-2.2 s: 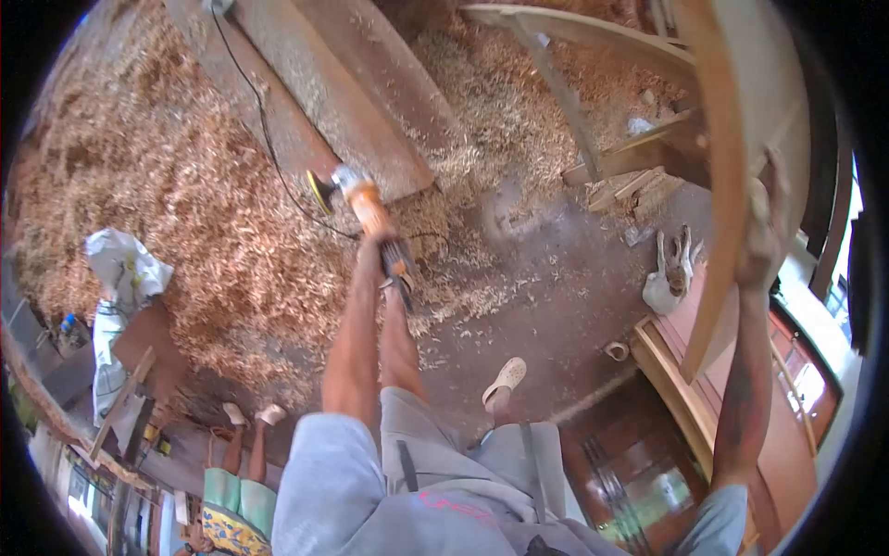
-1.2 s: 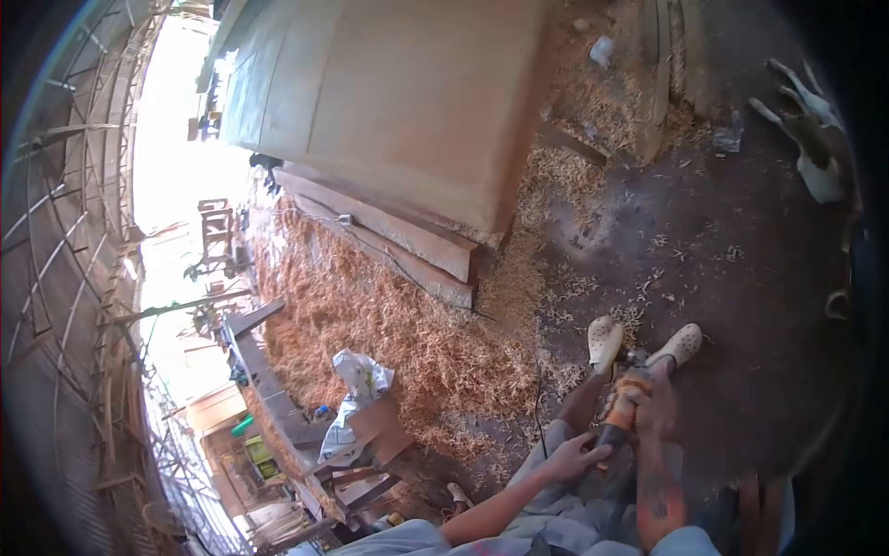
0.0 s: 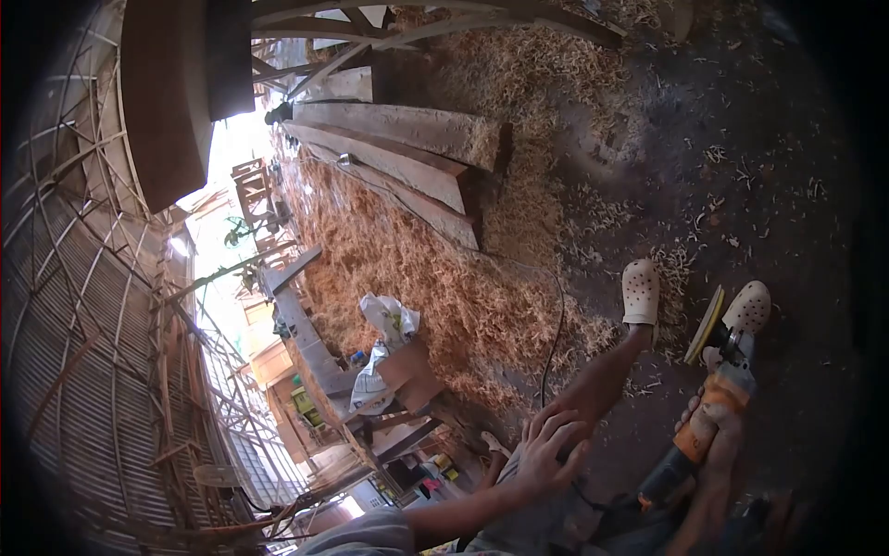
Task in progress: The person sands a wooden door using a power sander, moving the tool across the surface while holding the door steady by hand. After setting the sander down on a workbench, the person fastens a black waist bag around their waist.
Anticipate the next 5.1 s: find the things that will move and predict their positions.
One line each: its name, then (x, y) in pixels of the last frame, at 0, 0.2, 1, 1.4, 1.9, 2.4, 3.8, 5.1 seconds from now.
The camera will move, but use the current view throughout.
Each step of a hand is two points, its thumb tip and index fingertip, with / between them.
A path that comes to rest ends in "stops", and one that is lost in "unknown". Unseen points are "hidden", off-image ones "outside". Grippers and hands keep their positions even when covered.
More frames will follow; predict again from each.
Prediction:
orange and gray power sander: (715, 403) (715, 403) (708, 400) (700, 396) (572, 498) (212, 495) (190, 231) (188, 206)
left hand: (582, 442)/(581, 418) (586, 442)/(585, 419) (581, 434)/(579, 415) (584, 437)/(581, 417) outside/(567, 494) (374, 550)/(383, 521) (201, 368)/(226, 316) (182, 332)/(211, 267)
right hand: (711, 404)/(706, 385) (709, 404)/(704, 385) (700, 400)/(695, 384) (692, 398)/(690, 381) (545, 496)/(551, 478) (169, 458)/(174, 441) (179, 237)/(191, 240) (174, 220)/(183, 204)

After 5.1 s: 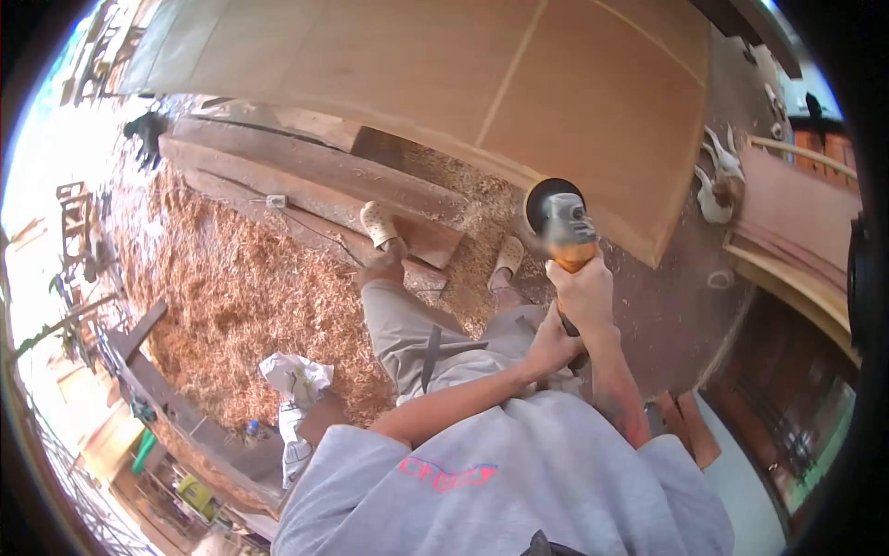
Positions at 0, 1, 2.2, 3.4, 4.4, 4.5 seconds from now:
orange and gray power sander: (572, 253) (423, 184) (292, 144) (234, 130) (264, 142) (277, 152)
left hand: (599, 336)/(583, 296) (322, 254)/(325, 240) (217, 87)/(202, 66) (211, 79)/(216, 71) (210, 68)/(216, 38) (210, 69)/(215, 41)
right hand: (557, 258)/(578, 251) (400, 185)/(417, 190) (273, 143)/(297, 152) (222, 128)/(234, 139) (250, 136)/(265, 148) (258, 145)/(273, 159)

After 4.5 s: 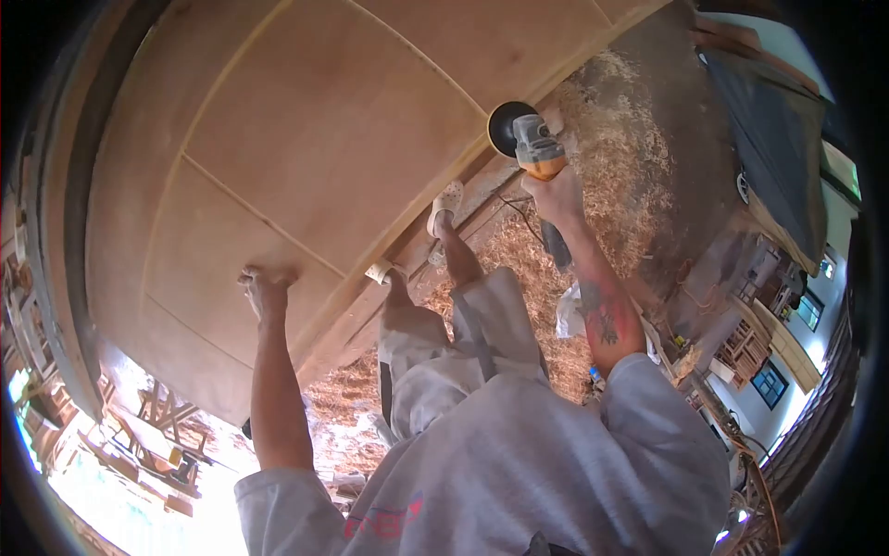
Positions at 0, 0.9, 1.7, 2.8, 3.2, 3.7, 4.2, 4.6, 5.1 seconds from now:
orange and gray power sander: (545, 164) (397, 293) (466, 243) (378, 327) (326, 371) (352, 361) (333, 372) (329, 372) (307, 392)
left hand: (289, 276)/(245, 266) (278, 279)/(262, 246) (263, 316)/(217, 302) (262, 319)/(217, 304) (232, 323)/(208, 293) (227, 336)/(191, 311) (223, 337)/(191, 312) (223, 338)/(190, 314) (225, 330)/(190, 309)
right hand: (526, 182)/(539, 176) (390, 312)/(405, 293) (447, 256)/(462, 250) (365, 339)/(377, 320) (320, 380)/(325, 359) (339, 370)/(356, 357) (323, 377)/(337, 362) (321, 381)/(335, 361) (301, 395)/(314, 374)

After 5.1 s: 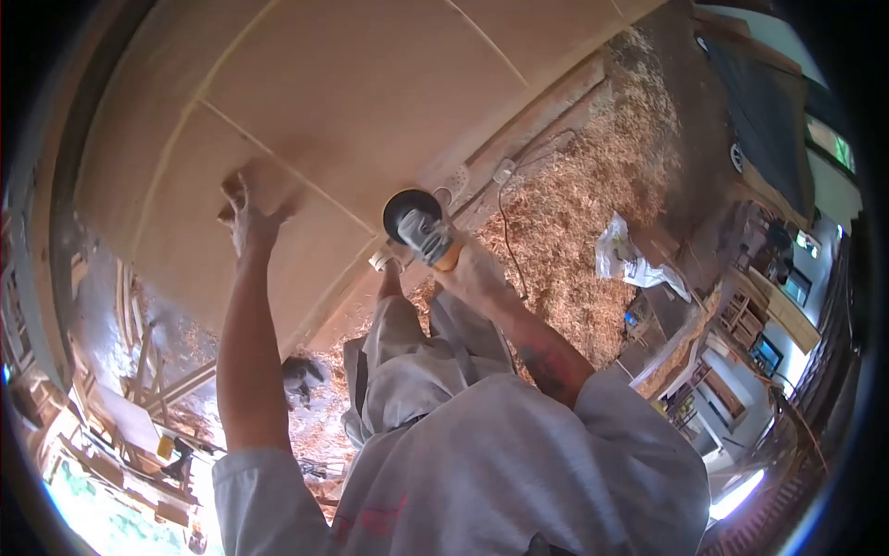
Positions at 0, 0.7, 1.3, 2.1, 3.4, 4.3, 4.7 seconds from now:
orange and gray power sander: (440, 252) (528, 157) (564, 129) (538, 152) (624, 71) (431, 255) (381, 309)
right hand: (434, 255)/(451, 226) (516, 168)/(530, 171) (555, 143)/(563, 138) (537, 161)/(547, 151) (615, 78)/(619, 77) (423, 274)/(432, 253) (376, 322)/(386, 308)

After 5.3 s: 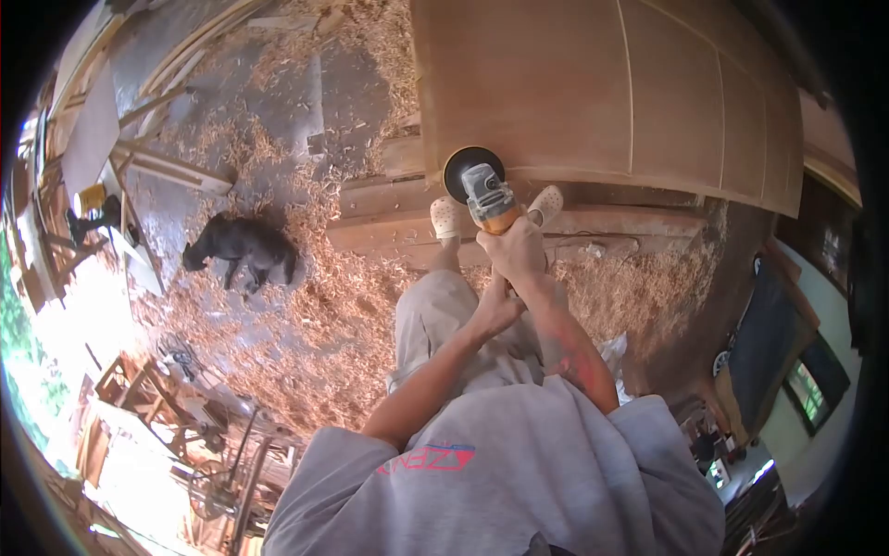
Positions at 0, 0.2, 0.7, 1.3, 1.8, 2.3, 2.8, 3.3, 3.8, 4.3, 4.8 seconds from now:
orange and gray power sander: (497, 214) (479, 223) (528, 224) (485, 225) (558, 232) (621, 229) (559, 226) (642, 231) (612, 227) (635, 231) (582, 221)
left hand: (525, 286)/(515, 252) (532, 276)/(517, 243) (564, 287)/(555, 262) (536, 284)/(528, 261) (584, 295)/(578, 269) (634, 290)/(629, 259) (592, 290)/(583, 265) (650, 289)/(643, 258) (624, 284)/(617, 260) (645, 290)/(642, 264) (603, 277)/(589, 246)
right hand: (484, 231)/(506, 217) (470, 239)/(493, 217) (511, 238)/(533, 227) (486, 236)/(508, 221) (547, 240)/(569, 226) (604, 236)/(616, 240) (559, 232)/(577, 220) (630, 233)/(639, 238) (607, 231)/(613, 230) (626, 235)/(635, 240) (569, 226)/(584, 225)

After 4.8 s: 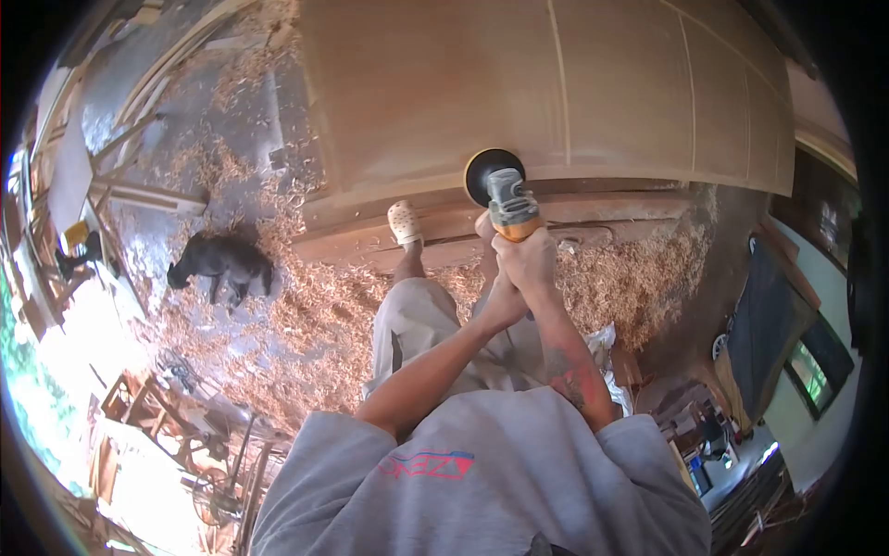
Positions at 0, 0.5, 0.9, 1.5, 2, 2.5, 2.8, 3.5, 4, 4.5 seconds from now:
orange and gray power sander: (517, 224) (430, 225) (384, 178) (357, 15) (381, 174) outside (383, 107) (387, 139) (400, 128) (385, 62)
left hand: (545, 284)/(530, 249) (485, 279)/(472, 247) (474, 221)/(453, 189) (414, 184)/(401, 184) (485, 192)/(484, 196) (508, 178)/(502, 163) (474, 100)/(457, 93) (465, 125)/(455, 115) (486, 110)/(468, 95) (470, 76)/(450, 68)
right hand: (497, 232)/(519, 228) (419, 242)/(442, 217) (387, 191)/(388, 157) (357, 36)/(366, 10) (394, 188)/(380, 149) (375, 17)/outside (378, 127)/(371, 94) (388, 158)/(382, 125) (400, 145)/(390, 113) (374, 84)/(370, 58)

